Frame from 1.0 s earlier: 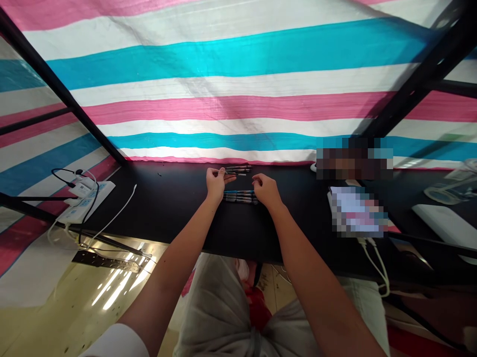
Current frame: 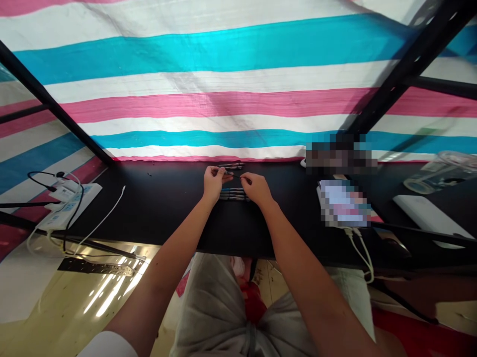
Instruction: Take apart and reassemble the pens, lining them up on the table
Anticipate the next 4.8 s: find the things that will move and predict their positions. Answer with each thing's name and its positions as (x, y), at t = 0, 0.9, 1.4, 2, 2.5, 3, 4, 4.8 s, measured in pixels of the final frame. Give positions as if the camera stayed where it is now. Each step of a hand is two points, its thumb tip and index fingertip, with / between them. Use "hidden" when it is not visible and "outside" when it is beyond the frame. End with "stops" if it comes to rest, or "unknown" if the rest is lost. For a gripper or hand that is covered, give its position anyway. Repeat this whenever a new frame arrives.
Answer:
left hand: (225, 165)/(220, 170) (215, 162)/(215, 169) (219, 162)/(217, 169) (228, 165)/(223, 169) (234, 173)/(229, 168) (229, 170)/(227, 171) stops

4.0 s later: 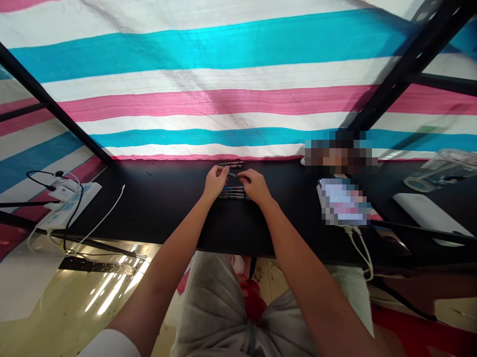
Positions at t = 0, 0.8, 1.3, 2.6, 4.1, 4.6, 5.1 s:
black and clear pen: (233, 175) (233, 173) (233, 173) (250, 170) (250, 170) (243, 171) (227, 173)
left hand: (228, 167)/(226, 173) (228, 167)/(224, 171) (227, 166)/(223, 170) (215, 159)/(233, 170) (217, 159)/(230, 169) (233, 175)/(230, 173) (215, 173)/(218, 172)
right hand: (243, 179)/(236, 177) (243, 177)/(240, 177) (240, 175)/(241, 173) (265, 167)/(257, 165) (262, 168)/(256, 163) (250, 166)/(251, 168) (254, 172)/(253, 169)

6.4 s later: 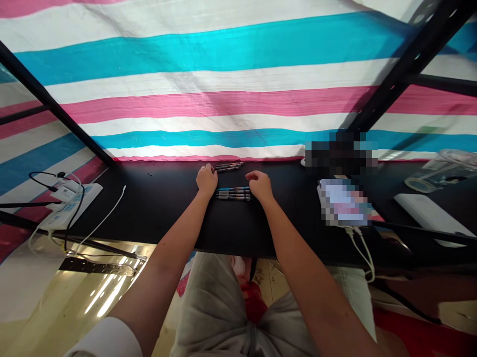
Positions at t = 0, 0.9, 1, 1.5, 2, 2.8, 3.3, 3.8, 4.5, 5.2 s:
blue pen: (233, 188) (232, 188) (232, 188) (234, 166) (233, 170) stops
left hand: (214, 172)/(214, 172) (217, 171)/(215, 172) (217, 171)/(215, 172) (222, 158)/(227, 158) (225, 158)/(226, 162) (231, 164)/(230, 162) (233, 165)/(228, 168) (235, 167)/(230, 169) (235, 166)/(231, 169) (233, 164)/(226, 170)
right hand: (253, 184)/(245, 178) (242, 188)/(239, 188) (242, 188)/(240, 188) (247, 172)/(242, 173) (241, 177)/(237, 180) (244, 178)/(242, 175) (246, 180)/(241, 177) (245, 177)/(240, 178) (244, 179)/(241, 179) (248, 181)/(245, 179)

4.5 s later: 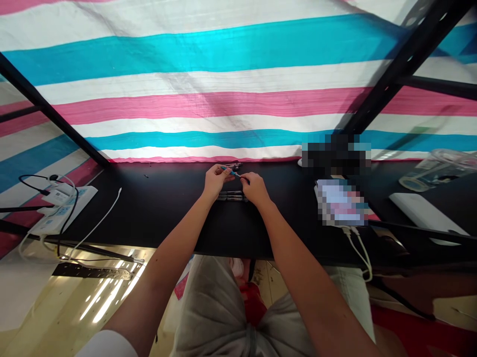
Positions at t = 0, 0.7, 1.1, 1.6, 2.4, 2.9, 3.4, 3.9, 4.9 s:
blue pen: (233, 173) (230, 172) (225, 171) (220, 168) (226, 171) (232, 173) (222, 168) (223, 170) (232, 174)
left hand: (233, 167)/(228, 170) (230, 165)/(223, 172) (223, 161)/(218, 168) (215, 160)/(212, 167) (224, 162)/(220, 167) (232, 167)/(227, 171) (217, 160)/(215, 166) (217, 161)/(216, 167) (235, 170)/(231, 172)

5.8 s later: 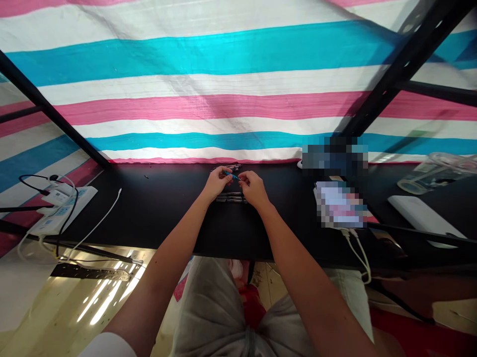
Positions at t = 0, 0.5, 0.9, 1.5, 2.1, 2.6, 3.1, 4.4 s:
left hand: (233, 176)/(231, 173) (235, 174)/(229, 177) (233, 171)/(230, 171) (230, 170)/(228, 172) (230, 170)/(227, 175) (230, 169)/(227, 176) (230, 168)/(224, 181) (224, 162)/(221, 182)

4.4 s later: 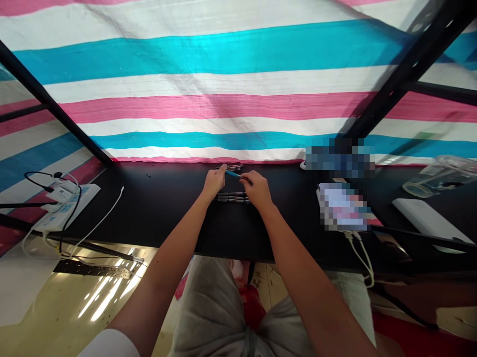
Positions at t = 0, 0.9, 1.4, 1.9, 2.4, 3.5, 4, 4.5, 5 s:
blue pen: (234, 175) (234, 177) (246, 167) (250, 172) (249, 173) (249, 172) (249, 173) (241, 175) (231, 176)
left hand: (227, 162)/(223, 182) (229, 163)/(221, 179) (233, 167)/(232, 174) (220, 159)/(236, 172) (215, 158)/(237, 172) (215, 157)/(237, 173) (223, 159)/(236, 172) (232, 178)/(232, 176) (219, 175)/(221, 176)
right hand: (241, 179)/(238, 179) (243, 180)/(239, 180) (263, 164)/(257, 165) (268, 170)/(258, 167) (267, 171)/(259, 168) (268, 169)/(257, 165) (267, 170)/(258, 166) (255, 171)/(256, 170) (255, 176)/(255, 173)

